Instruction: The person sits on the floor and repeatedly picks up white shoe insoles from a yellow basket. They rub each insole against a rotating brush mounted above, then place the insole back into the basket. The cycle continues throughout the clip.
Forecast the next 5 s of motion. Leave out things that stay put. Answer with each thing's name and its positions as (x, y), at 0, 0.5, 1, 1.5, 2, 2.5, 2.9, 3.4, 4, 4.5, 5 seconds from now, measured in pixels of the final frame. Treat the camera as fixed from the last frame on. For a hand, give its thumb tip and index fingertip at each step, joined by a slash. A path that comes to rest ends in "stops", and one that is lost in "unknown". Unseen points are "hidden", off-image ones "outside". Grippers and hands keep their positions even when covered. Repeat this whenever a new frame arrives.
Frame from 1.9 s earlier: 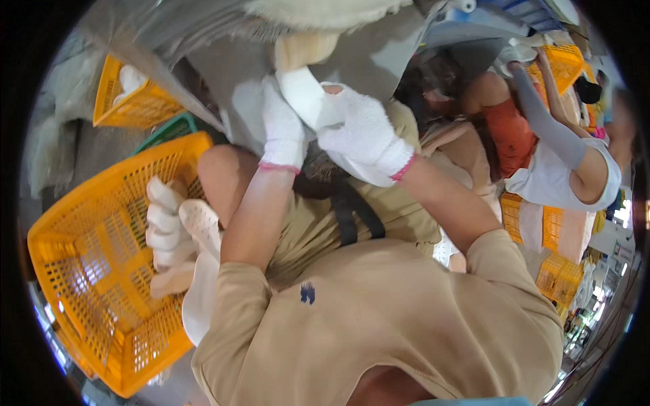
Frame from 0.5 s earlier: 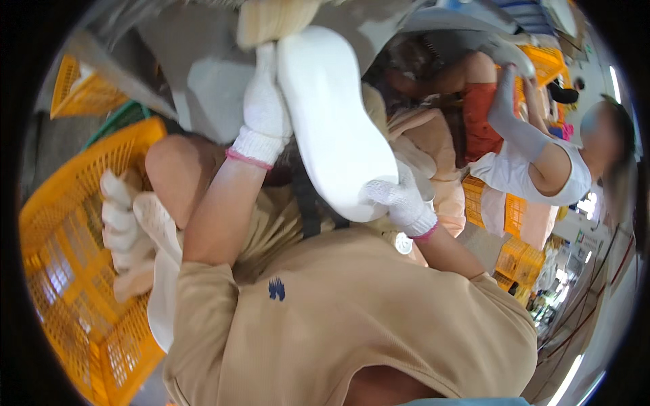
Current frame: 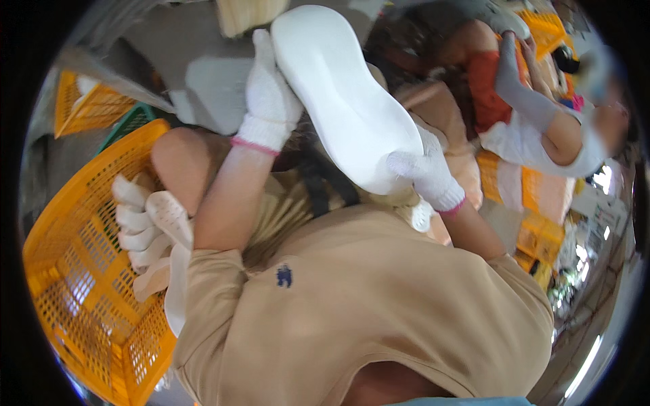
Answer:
white shoe insole: (343, 99) (375, 83) (287, 104) (346, 93) (306, 111) (393, 103) (322, 103) (407, 113) (308, 87) (322, 98) (423, 158)
left hand: (257, 38)/(296, 26) (316, 67)/(335, 54) (215, 47)/(232, 48) (291, 46)/(304, 42) (231, 39)/(252, 36) (356, 119)/(376, 121) (240, 52)/(273, 37) (381, 179)/(397, 145) (238, 29)/(269, 21) (252, 43)/(288, 35) (275, 52)/(283, 67)
right hand: (389, 156)/(381, 126) (400, 132)/(404, 115) (292, 112)/(291, 102) (369, 139)/(379, 101) (323, 130)/(328, 100) (384, 123)/(372, 99) (339, 141)/(341, 104) (393, 115)/(384, 93) (306, 106)/(315, 66) (335, 115)/(356, 85) (414, 177)/(434, 169)

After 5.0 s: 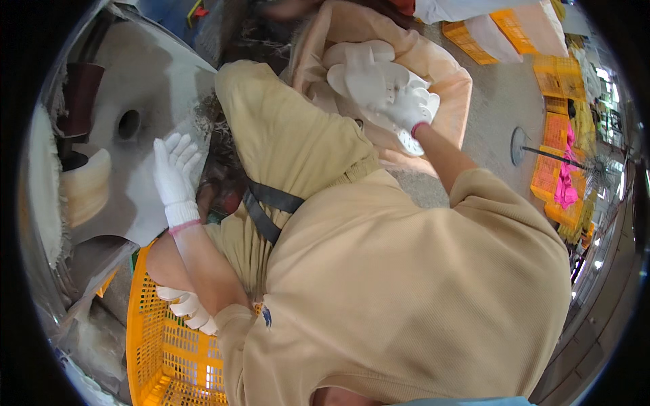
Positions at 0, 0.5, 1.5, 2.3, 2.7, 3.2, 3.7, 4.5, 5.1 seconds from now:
white shoe insole: (199, 298) (199, 298) (186, 265) (172, 78) (140, 115) (172, 50) (187, 126) (136, 164) (187, 177)
left hand: (154, 142)/(176, 135) (207, 326)/(204, 324) (246, 223)/(220, 210) (136, 91)/(144, 70) (153, 156)/(153, 164) (150, 69)/(150, 68) (167, 127)/(168, 125) (117, 169)/(124, 141) (127, 164)/(144, 134)
right hand: (374, 106)/(392, 82) (313, 63)/(316, 57) (223, 146)/(209, 133) (207, 107)/(197, 58) (140, 77)/(140, 69) (173, 64)/(178, 22) (149, 59)/(150, 56) (148, 180)/(145, 164) (169, 222)/(156, 181)

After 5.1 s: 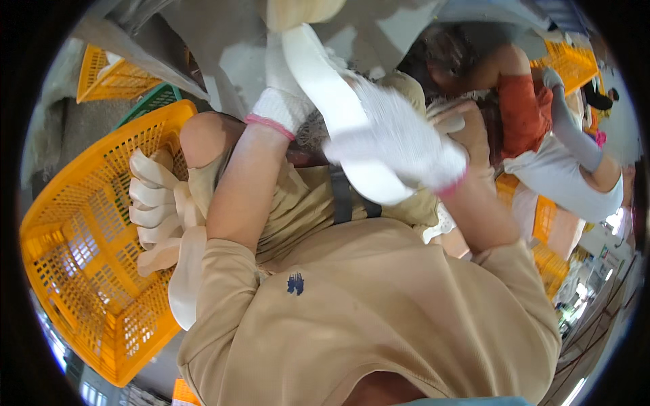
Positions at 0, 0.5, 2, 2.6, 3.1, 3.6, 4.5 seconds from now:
white shoe insole: (340, 112) (318, 89) (351, 98) (329, 89) (356, 105) (364, 107) (357, 103)
left hand: (281, 33)/(320, 36) (283, 27)/(321, 25) (275, 29)/(302, 20) (263, 44)/(297, 37) (279, 41)/(310, 34) (281, 39)/(318, 29) (279, 55)/(305, 45)
right hand: (312, 124)/(321, 81) (319, 129)/(312, 100) (300, 83)/(308, 53) (351, 152)/(362, 132) (400, 165)/(399, 143) (414, 153)/(417, 129) (366, 158)/(384, 110)

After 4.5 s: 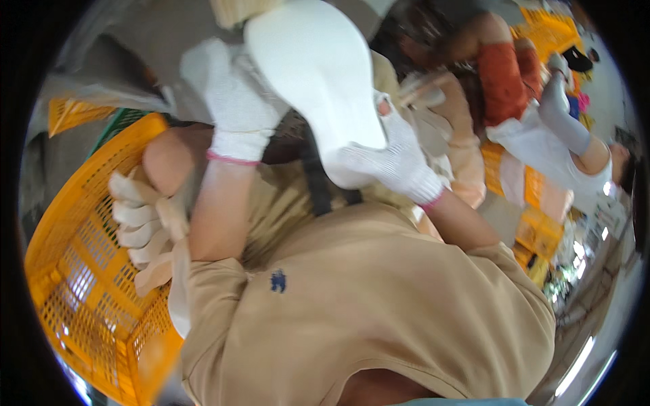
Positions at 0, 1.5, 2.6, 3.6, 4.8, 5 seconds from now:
white shoe insole: (323, 91) (308, 77) hidden hidden hidden hidden
white shoe insole: hidden hidden (132, 222) (388, 35) (285, 57) (344, 22)
left hand: (234, 54)/(262, 38) (241, 47)/(258, 30) (125, 208)/(114, 213) outside (291, 66)/(286, 58) (330, 9)/(318, 7)
right hand: (339, 148)/(354, 94) (332, 146)/(349, 78) (451, 125)/(458, 109) (420, 77)/(440, 43) outside (341, 29)/outside

